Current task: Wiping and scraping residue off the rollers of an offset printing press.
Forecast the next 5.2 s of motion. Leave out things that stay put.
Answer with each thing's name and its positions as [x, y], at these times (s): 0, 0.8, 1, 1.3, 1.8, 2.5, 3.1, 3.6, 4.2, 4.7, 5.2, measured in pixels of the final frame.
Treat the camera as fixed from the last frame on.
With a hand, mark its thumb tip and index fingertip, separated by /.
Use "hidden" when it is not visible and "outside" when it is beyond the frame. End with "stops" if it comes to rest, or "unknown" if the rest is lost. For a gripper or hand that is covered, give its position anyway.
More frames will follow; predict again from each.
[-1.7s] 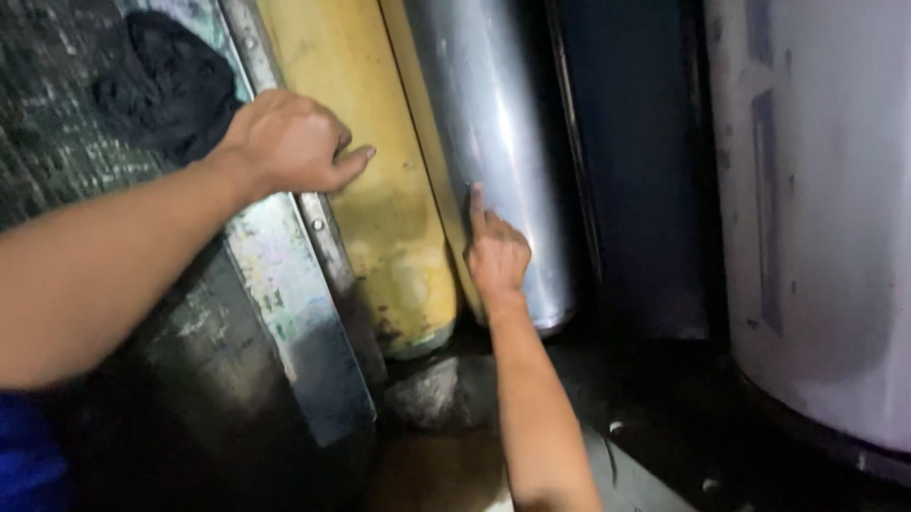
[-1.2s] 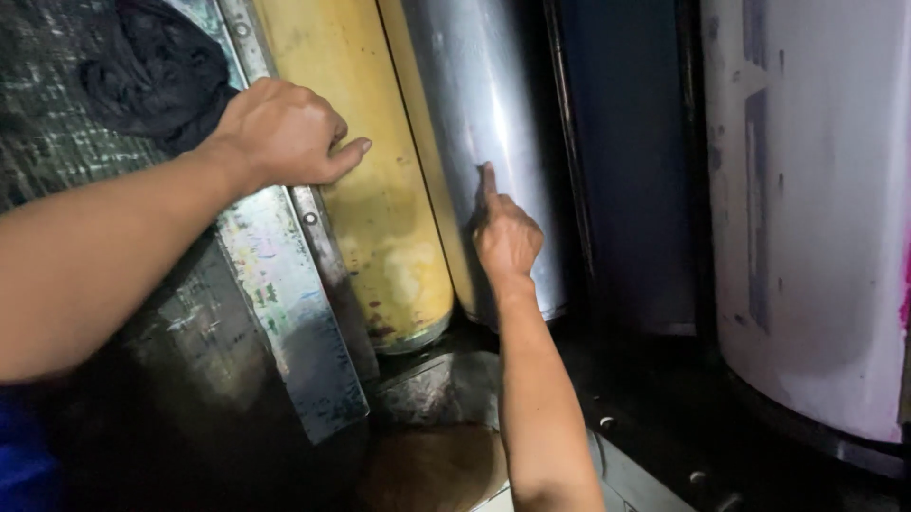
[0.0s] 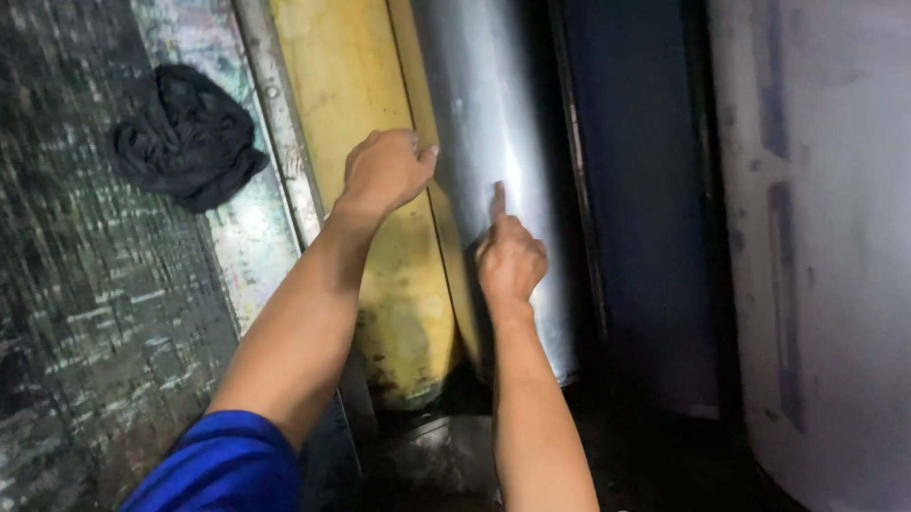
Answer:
thin metal scraper blade: [497, 196] [540, 152] [531, 123] [500, 92] [516, 89] [470, 160] [538, 193] [491, 183] [523, 199] [549, 190] [531, 193]
right hand: [496, 229]/[501, 183] [529, 188]/[537, 141] [521, 167]/[525, 121] [498, 143]/[499, 90] [524, 125]/[527, 72] [496, 196]/[485, 147] [531, 227]/[534, 187] [500, 221]/[499, 172] [511, 235]/[526, 188] [528, 226]/[546, 187] [525, 228]/[540, 185]

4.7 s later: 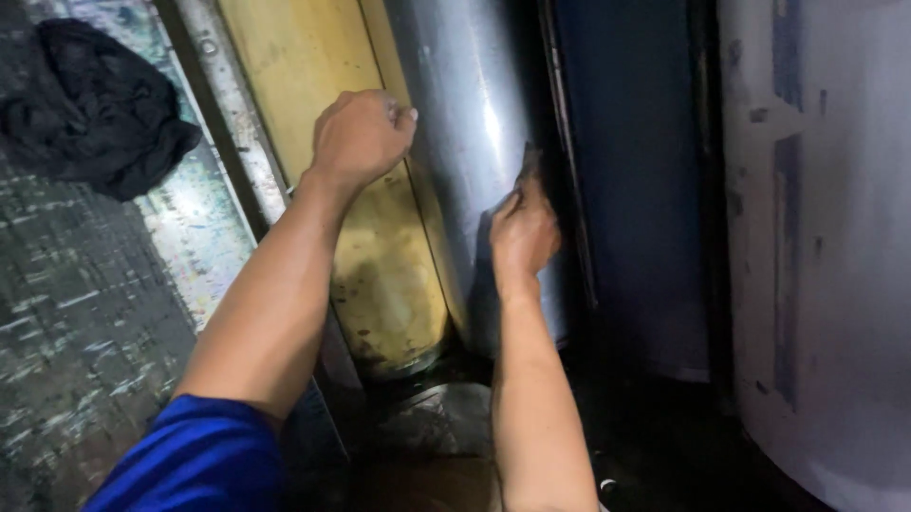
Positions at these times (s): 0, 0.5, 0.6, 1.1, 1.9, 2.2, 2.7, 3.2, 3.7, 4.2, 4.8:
thin metal scraper blade: [528, 158] [508, 162] [505, 165] [459, 160] [508, 184] [529, 176] [511, 180] [456, 178] [465, 169] [504, 207] [478, 206]
right hand: [508, 198]/[525, 154] [505, 200]/[517, 153] [499, 201]/[510, 154] [472, 192]/[465, 148] [504, 220]/[520, 173] [503, 215]/[529, 169] [488, 217]/[509, 170] [464, 213]/[471, 166] [468, 210]/[470, 161] [483, 242]/[499, 195] [470, 243]/[478, 197]

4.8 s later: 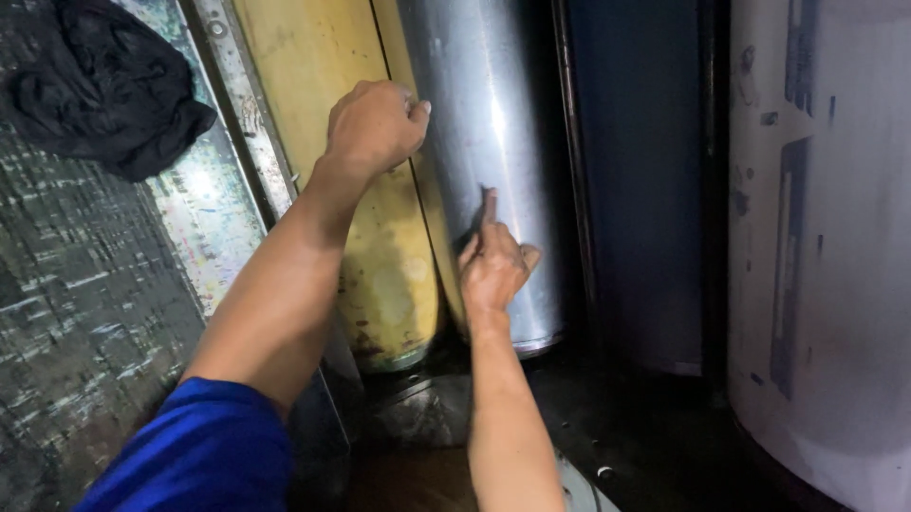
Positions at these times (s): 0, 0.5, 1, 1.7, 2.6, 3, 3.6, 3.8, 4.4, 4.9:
thin metal scraper blade: [485, 201] [521, 188] [482, 228] [500, 218] [518, 228] [483, 191] [464, 130] [465, 129] [449, 131] [492, 87]
right hand: [475, 237]/[486, 191] [502, 227]/[522, 181] [486, 257]/[495, 216] [498, 252]/[509, 207] [506, 260]/[522, 218] [485, 225]/[498, 180] [462, 172]/[466, 120] [461, 169]/[461, 120] [461, 176]/[454, 118] [483, 136]/[477, 83]

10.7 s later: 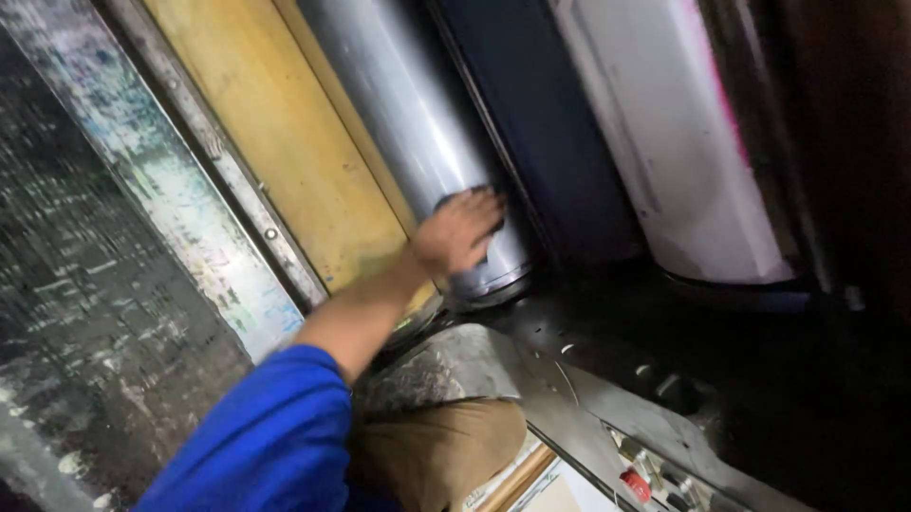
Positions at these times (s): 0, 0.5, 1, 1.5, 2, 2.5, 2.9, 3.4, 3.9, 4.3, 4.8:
black cloth rag: [470, 210] [404, 79] stops
thin metal scraper blade: hidden hidden [457, 183] [453, 183] [463, 197] [454, 213] [453, 214] [466, 210] [473, 207] [459, 179] [465, 168]
left hand: [485, 240]/[494, 205] [435, 77]/[423, 39] [430, 73]/[423, 37] [427, 73]/[421, 37] [427, 74]/[419, 38] [429, 69]/[422, 37] [430, 72]/[423, 40] [424, 75]/[415, 46] [428, 77]/[420, 46] stops

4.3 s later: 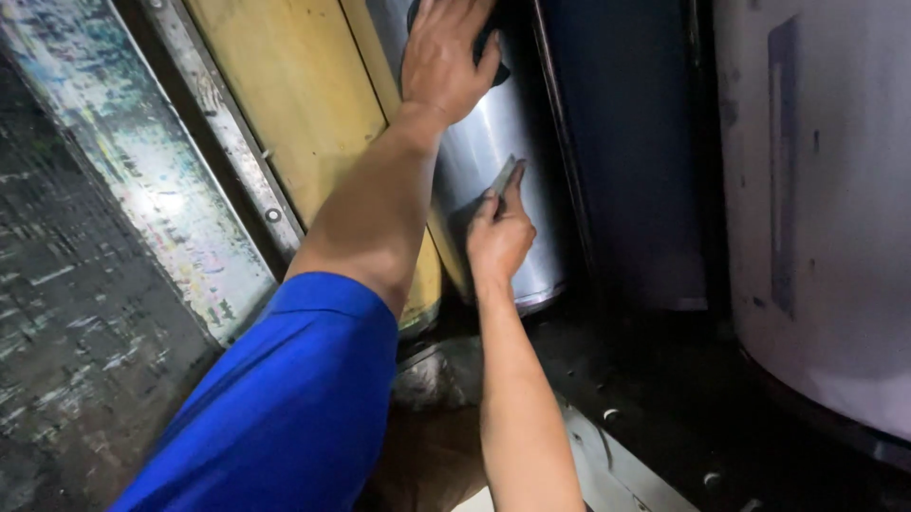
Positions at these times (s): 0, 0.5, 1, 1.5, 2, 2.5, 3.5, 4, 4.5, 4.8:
black cloth rag: [458, 43] [456, 45] [458, 40] [453, 41] [461, 46] [432, 38] [373, 20] outside outside outside
thin metal scraper blade: [504, 175] [516, 168] [472, 157] [521, 173] [506, 198] [489, 276] [517, 237] [492, 107] [460, 86] [475, 41]
left hand: [493, 38]/outside [492, 36]/outside [492, 36]/outside [495, 34]/outside [495, 37]/outside [498, 55]/[492, 13] outside outside outside outside
right hand: [494, 197]/[526, 167] [492, 185]/[518, 153] [478, 193]/[495, 144] [499, 207]/[513, 159] [498, 228]/[514, 185] [483, 313]/[506, 277] [510, 267]/[529, 230] [485, 148]/[499, 91] [481, 127]/[475, 70] [470, 95]/[466, 38]

